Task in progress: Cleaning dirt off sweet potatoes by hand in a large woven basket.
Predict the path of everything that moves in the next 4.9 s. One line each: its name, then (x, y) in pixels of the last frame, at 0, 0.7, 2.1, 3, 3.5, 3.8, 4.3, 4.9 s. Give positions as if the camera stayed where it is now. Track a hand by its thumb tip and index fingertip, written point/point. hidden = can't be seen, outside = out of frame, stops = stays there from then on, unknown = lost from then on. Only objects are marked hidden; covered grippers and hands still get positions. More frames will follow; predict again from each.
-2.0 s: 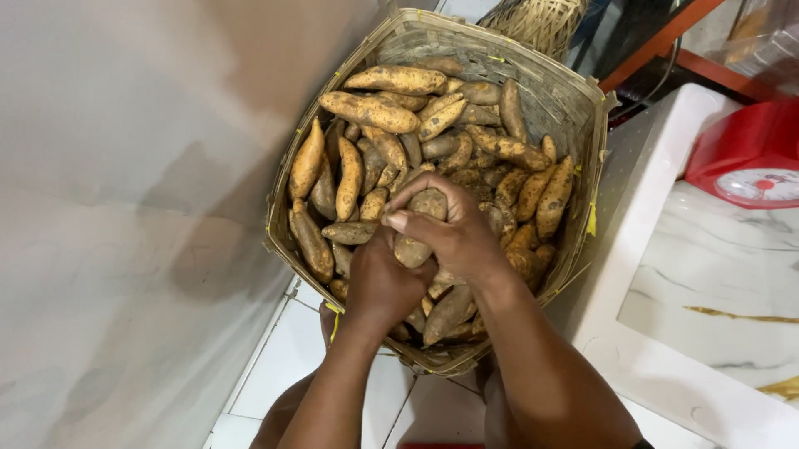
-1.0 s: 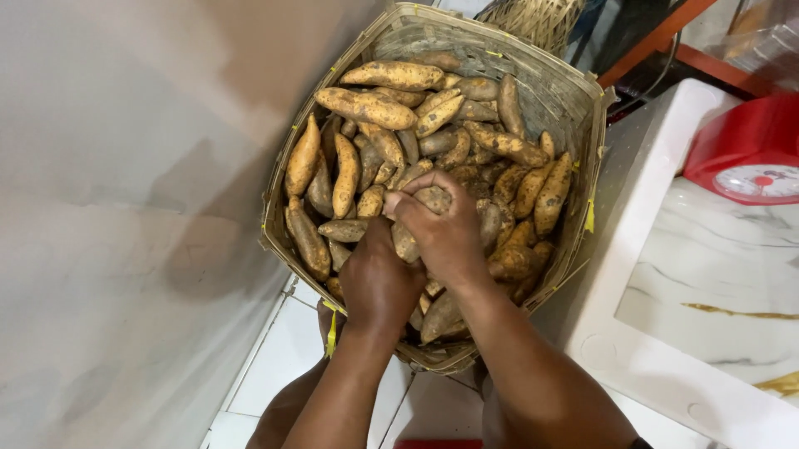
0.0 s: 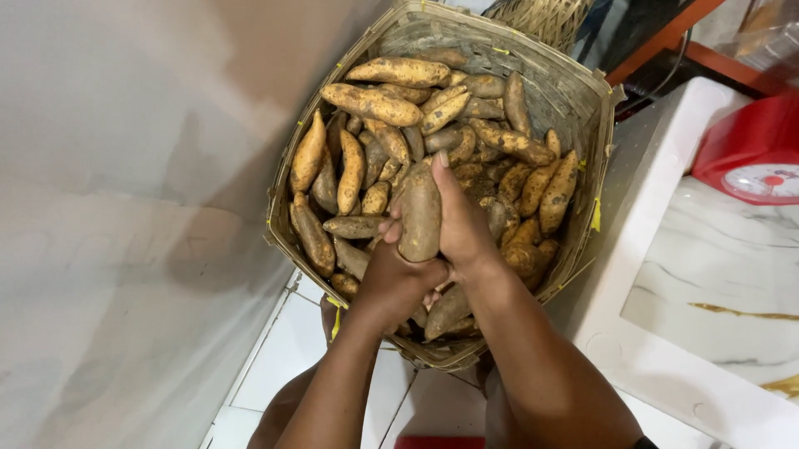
large brown sweet potato: (419, 218) (411, 215) (433, 232) (437, 235) (406, 212) (435, 218) (431, 222) (424, 217)
left hand: (441, 267)/(445, 252) (436, 261)/(413, 230) (466, 262)/(457, 234) (412, 231)/(447, 233) (379, 203)/(424, 222) (419, 222)/(430, 208) (430, 230)/(428, 232) (420, 213)/(441, 226)
right hand: (442, 159)/(394, 213) (381, 209)/(394, 199) (420, 220)/(412, 212) (450, 163)/(411, 191) (386, 235)/(389, 173) (457, 149)/(407, 192) (443, 160)/(411, 195) (446, 161)/(399, 185)

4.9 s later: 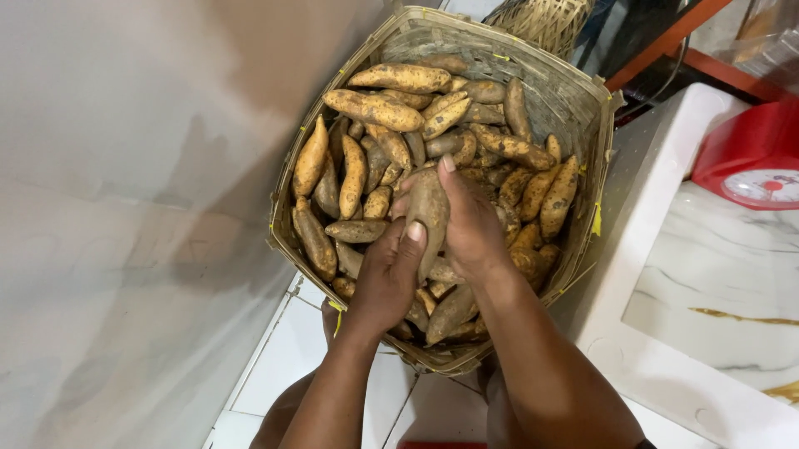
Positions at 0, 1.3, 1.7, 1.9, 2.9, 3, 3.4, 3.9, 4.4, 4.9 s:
large brown sweet potato: (427, 220) (409, 217) (409, 218) (410, 219) (404, 214) (405, 215) (406, 215) (405, 213) (403, 212) (411, 214)
left hand: (423, 215)/(443, 229) (398, 228)/(409, 236) (400, 232)/(408, 237) (404, 236)/(405, 237) (417, 235)/(389, 213) (419, 237)/(387, 214) (423, 237)/(386, 211) (422, 235)/(378, 209) (428, 232)/(385, 199) (426, 235)/(386, 204)
right hand: (449, 165)/(402, 189) (429, 194)/(396, 170) (427, 195)/(394, 173) (429, 194)/(398, 176) (432, 192)/(402, 162) (433, 194)/(401, 168) (435, 184)/(402, 170) (434, 189)/(407, 164) (429, 197)/(404, 162) (443, 177)/(413, 163)

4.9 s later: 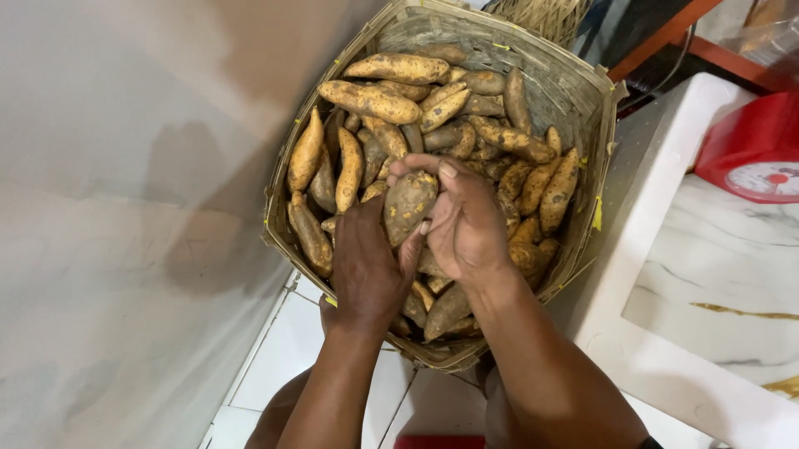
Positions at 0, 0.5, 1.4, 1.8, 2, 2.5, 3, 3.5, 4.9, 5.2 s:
large brown sweet potato: (408, 208) (399, 210) (396, 214) (409, 220) (409, 231) (402, 227) (397, 220) (419, 219) (409, 201) (434, 203)
left hand: (423, 230)/(383, 198) (414, 226)/(370, 200) (415, 232)/(398, 200) (412, 232)/(420, 213) (395, 233)/(420, 200) (390, 229)/(413, 206) (399, 226)/(407, 208) (404, 214)/(432, 230) (373, 208)/(411, 196) (434, 231)/(429, 188)
right hand: (442, 170)/(411, 155) (432, 168)/(430, 141) (397, 196)/(390, 162) (429, 167)/(394, 175) (437, 164)/(399, 174) (417, 173)/(413, 164) (432, 157)/(430, 144) (437, 160)/(402, 174) (380, 202)/(383, 202) (471, 148)/(413, 185)

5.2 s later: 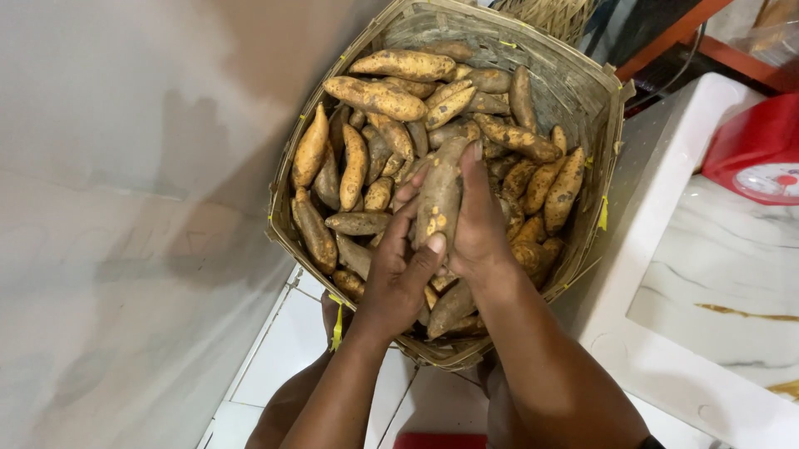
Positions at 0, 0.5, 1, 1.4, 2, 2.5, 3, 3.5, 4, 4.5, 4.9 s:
large brown sweet potato: (439, 202) (423, 212) (439, 212) (440, 222) (442, 228) (435, 222) (434, 229) (425, 211) (429, 225) (435, 228) (420, 210)
left hand: (440, 231)/(434, 187) (401, 218)/(431, 217) (452, 240)/(425, 218) (411, 219)/(451, 238) (428, 227)/(462, 237) (458, 265)/(442, 211) (451, 269)/(421, 230) (432, 262)/(402, 218) (451, 280)/(451, 256) (456, 273)/(426, 235) (438, 252)/(409, 228)
right hand: (477, 147)/(418, 184) (447, 163)/(388, 190) (474, 145)/(416, 191) (456, 152)/(413, 189) (457, 151)/(410, 196) (446, 162)/(417, 194) (442, 161)/(411, 200) (391, 195)/(410, 191) (437, 178)/(413, 198) (434, 177)/(409, 206) (393, 212)/(409, 183)

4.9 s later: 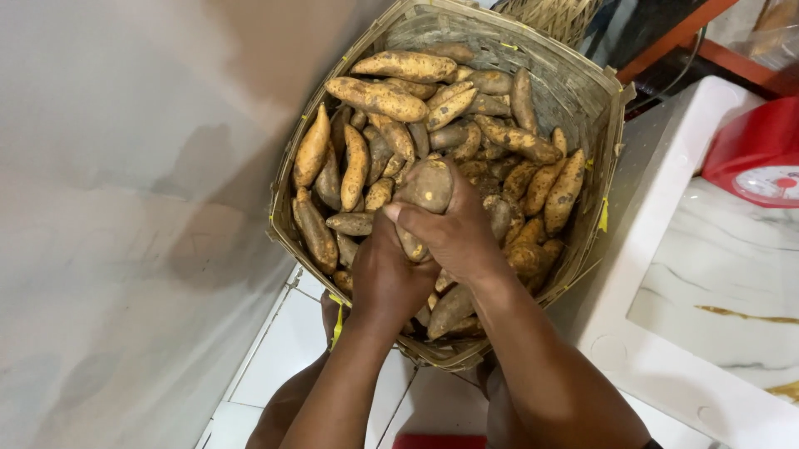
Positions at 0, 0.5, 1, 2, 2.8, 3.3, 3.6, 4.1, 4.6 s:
large brown sweet potato: (422, 210) (447, 241) (436, 220) (442, 236) (425, 214) (434, 223) (447, 245) (434, 229) (413, 215)
left hand: (440, 251)/(411, 227) (464, 299)/(469, 279) (454, 270)/(434, 247) (472, 299)/(472, 272) (447, 264)/(448, 246) (447, 277)/(452, 254) (474, 316)/(481, 275) (456, 287)/(452, 256) (441, 259)/(442, 243)
right hand: (396, 211)/(412, 182) (444, 239)/(425, 231) (410, 221)/(415, 199) (432, 254)/(407, 228) (404, 241)/(395, 189) (404, 231)/(407, 209) (448, 268)/(419, 240) (403, 255)/(404, 224) (380, 247)/(392, 181)

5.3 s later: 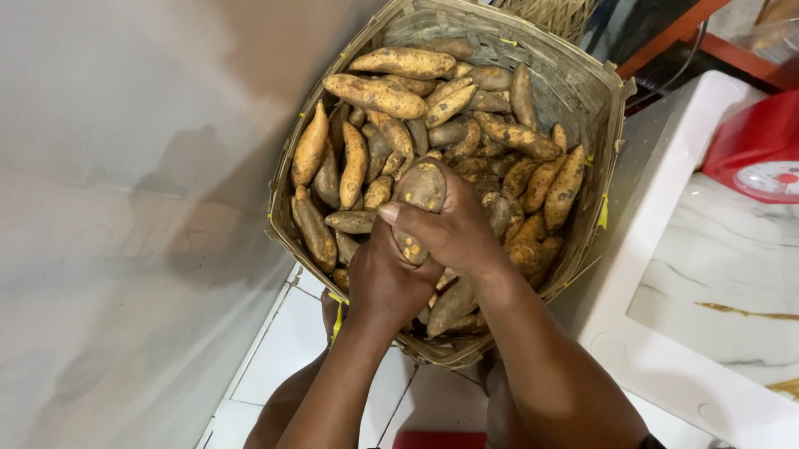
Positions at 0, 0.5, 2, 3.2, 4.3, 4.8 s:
large brown sweet potato: (418, 212) (415, 212) (408, 211) (411, 229) (422, 224) (442, 241)
left hand: (444, 249)/(410, 236) (439, 262)/(438, 244) (438, 268)/(436, 257) (441, 278)/(442, 251) (438, 279)/(448, 253) (464, 307)/(468, 267)
right hand: (387, 210)/(398, 196) (406, 227)/(392, 188) (385, 234)/(381, 194) (436, 194)/(389, 197) (405, 229)/(392, 200) (432, 257)/(425, 230)

